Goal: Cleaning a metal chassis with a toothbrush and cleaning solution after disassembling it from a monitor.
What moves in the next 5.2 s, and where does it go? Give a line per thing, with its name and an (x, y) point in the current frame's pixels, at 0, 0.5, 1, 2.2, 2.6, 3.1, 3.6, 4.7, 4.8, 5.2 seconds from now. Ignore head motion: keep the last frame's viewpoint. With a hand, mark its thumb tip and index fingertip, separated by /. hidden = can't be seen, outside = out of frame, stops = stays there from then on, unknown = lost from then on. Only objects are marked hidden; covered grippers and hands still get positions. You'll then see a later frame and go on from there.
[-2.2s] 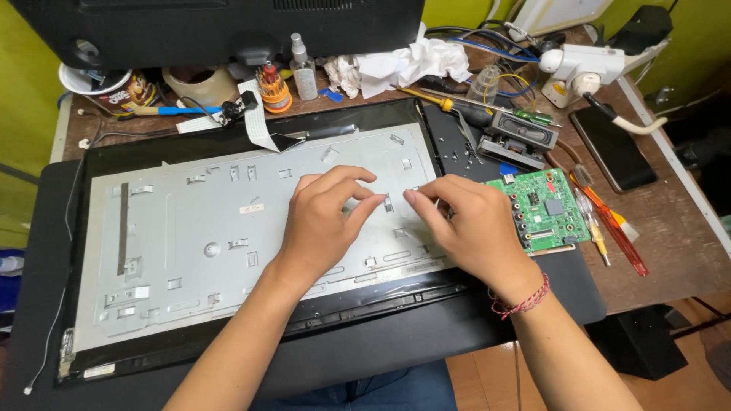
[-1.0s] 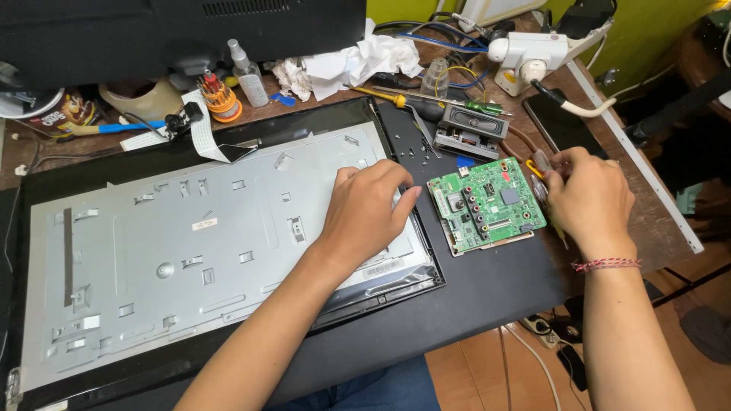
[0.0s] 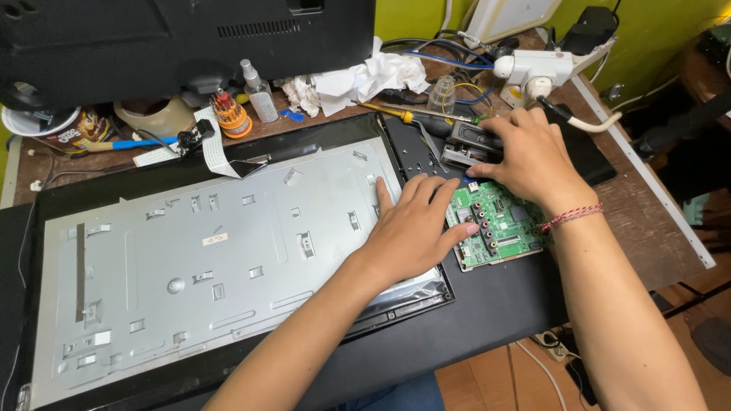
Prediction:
red toothbrush: hidden hidden (578, 228) (221, 229) (193, 230) (190, 249) (182, 267) (280, 161) stops
small clear spray bottle: (259, 95) (259, 95) (259, 95) (259, 95) (259, 95) (259, 95) (259, 95) (259, 95) (259, 95) (260, 71)
rectangular monitor speaker: (476, 137) (495, 133) (487, 141) stops
rectangular monitor speaker: (465, 158) (483, 151) (478, 160) stops
left hand: (474, 225)/(455, 184) (462, 220)/(444, 176) (475, 224)/(458, 180) (215, 213)/(229, 208) (119, 232)/(132, 231) (92, 254)/(92, 249) (118, 261)/(115, 268) (262, 88)/(245, 91) (262, 90)/(251, 94) (268, 71)/(258, 57)
right hand: (469, 172)/(481, 126) (487, 147)/(498, 123) (551, 172)/(552, 167) (252, 222)/(249, 204) (256, 221)/(250, 219) (253, 246)/(239, 233) (247, 260)/(237, 252) (320, 171)/(318, 175) stops

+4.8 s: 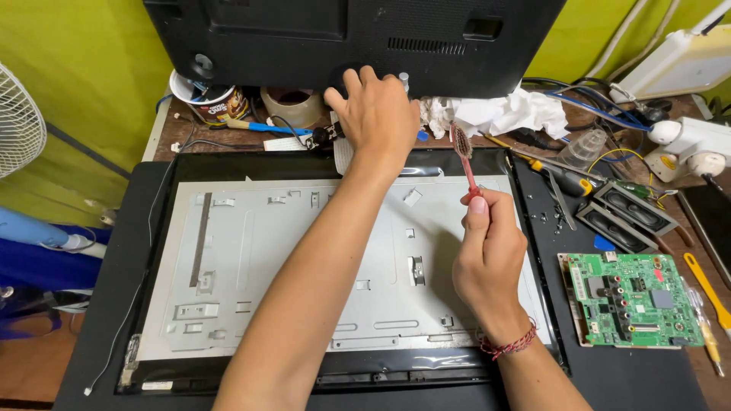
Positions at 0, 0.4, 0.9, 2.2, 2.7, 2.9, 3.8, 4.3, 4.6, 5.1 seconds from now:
red toothbrush: (474, 190) (475, 189) (463, 199) (416, 212) (397, 228) stops
small clear spray bottle: (404, 91) (419, 86) (234, 211) (221, 265) (215, 259) (215, 262) (228, 268) (269, 280) (214, 268) (154, 313)
left hand: (409, 103)/(396, 105) (432, 88)/(427, 73) (259, 193)/(218, 165) (209, 237)/(222, 212) (237, 247)/(239, 228) (235, 248)/(243, 234) (251, 252)/(262, 240) (295, 268)/(305, 253) (239, 256)/(247, 240) (175, 296)/(185, 274)
right hand: (482, 204)/(467, 205) (482, 203)/(467, 202) (470, 213)/(458, 212) (425, 222)/(419, 221) (407, 234)/(401, 232) (405, 233)/(400, 231) (407, 228)/(401, 227) (411, 227)/(404, 226) (409, 227)/(403, 226) (405, 235)/(401, 232)

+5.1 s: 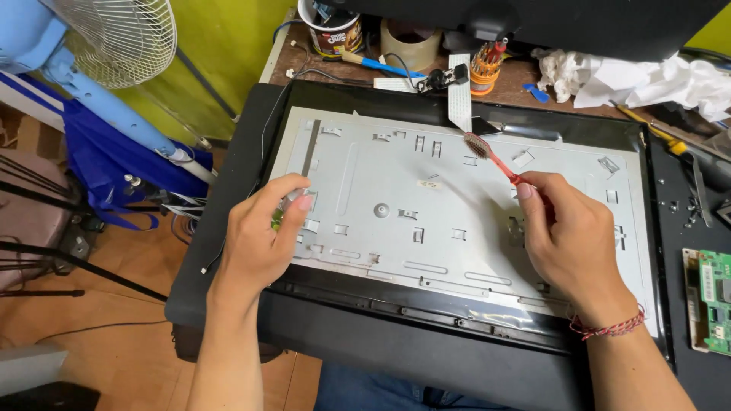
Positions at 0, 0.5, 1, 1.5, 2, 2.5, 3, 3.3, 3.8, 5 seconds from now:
red toothbrush: (516, 180) (511, 182) (511, 183) (510, 184) (509, 184) (504, 186) (486, 196) (486, 218) (507, 202) (495, 237)
small clear spray bottle: (282, 213) (261, 227) (270, 210) (265, 78) (341, 46) stops
left hand: (303, 202)/(308, 187) (279, 215)/(284, 198) (288, 204)/(290, 180) (264, 48)/(251, 37) (343, 31)/(346, 17) (347, 40)/(342, 14) (327, 115)/(322, 95) (335, 159)/(331, 131) (351, 191)/(338, 133) (353, 211)/(340, 135)
right hand: (527, 191)/(520, 188) (524, 193)/(515, 190) (522, 194)/(516, 191) (524, 194)/(516, 195) (523, 195)/(514, 193) (519, 195)/(510, 192) (495, 213)/(487, 191) (493, 228)/(482, 213) (514, 208)/(509, 197) (500, 245)/(489, 232)

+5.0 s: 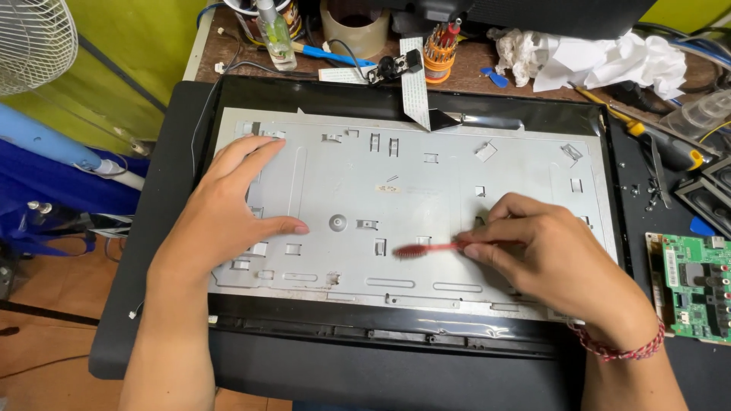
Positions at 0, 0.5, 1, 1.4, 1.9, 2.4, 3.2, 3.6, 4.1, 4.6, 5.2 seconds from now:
red toothbrush: (461, 244) (463, 259) (454, 243) (445, 253) (466, 247) (464, 255) (454, 264) (445, 239) (405, 254) (413, 184) (369, 205)
left hand: (303, 229)/(279, 141) (301, 223)/(278, 143) (302, 217)/(278, 144) (301, 225)/(277, 143) (304, 224)/(279, 144) (295, 197)/(277, 147) (392, 281)/(379, 281) (244, 331)/(231, 344) (128, 337)/(126, 320) (190, 141)/(194, 135) (223, 158)/(206, 123)
right hand: (468, 254)/(455, 239) (469, 265)/(454, 254) (461, 253)/(448, 240) (453, 261)/(443, 250) (479, 253)/(462, 244) (475, 260)/(460, 254) (463, 265)/(455, 272) (461, 243)/(451, 240) (421, 264)/(402, 248) (441, 201)/(413, 175) (385, 223)/(374, 210)

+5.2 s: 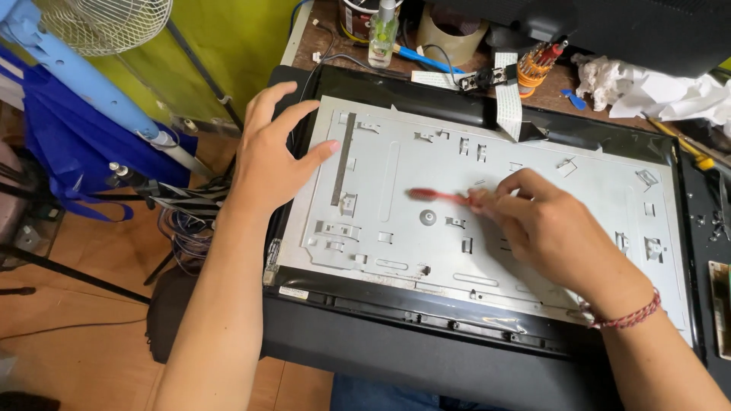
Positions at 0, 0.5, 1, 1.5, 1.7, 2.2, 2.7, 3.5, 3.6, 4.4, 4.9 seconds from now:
red toothbrush: (471, 202) (477, 168) (435, 180) (411, 182) (417, 142) (418, 188) (437, 176) (431, 244) (444, 218) (429, 261) (431, 217)
left hand: (332, 142)/(318, 107) (342, 158)/(336, 126) (343, 159)/(340, 127) (328, 145)/(336, 124) (331, 146)/(336, 125) (331, 147)/(336, 125) (332, 146)/(335, 123) (333, 146)/(333, 118) stops
right hand: (487, 221)/(475, 208) (497, 181)/(480, 165) (452, 195)/(432, 177) (428, 189)/(405, 174) (431, 150)/(423, 145) (426, 190)/(418, 184) (445, 179)/(443, 174) (438, 251)/(431, 238) (451, 228)/(448, 215) (435, 270)/(425, 251) (435, 225)/(435, 212)

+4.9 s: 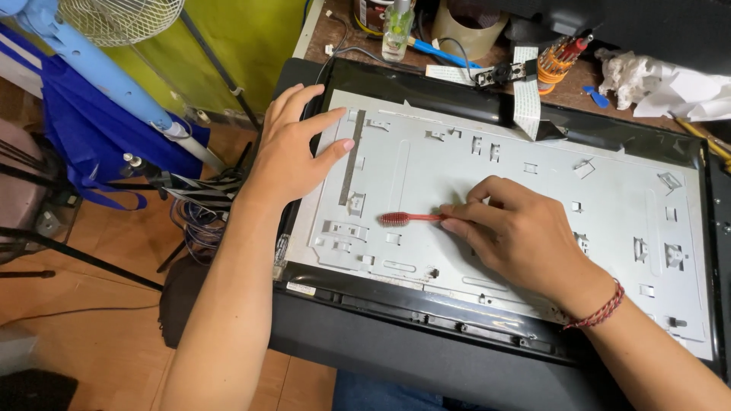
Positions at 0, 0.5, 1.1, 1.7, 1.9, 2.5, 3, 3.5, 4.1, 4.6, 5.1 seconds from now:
red toothbrush: (443, 217) (433, 254) (470, 253) (447, 254) (456, 257) (463, 262) (463, 267) (451, 266) (450, 258) (433, 264) (453, 242)
right hand: (447, 226)/(447, 212) (440, 263)/(429, 247) (479, 259)/(473, 252) (453, 259)/(451, 251) (461, 267)/(452, 254) (470, 272)/(467, 261) (472, 273)/(472, 272) (457, 272)/(462, 269) (455, 265)/(459, 256) (434, 270)/(430, 258) (460, 248)/(454, 236)

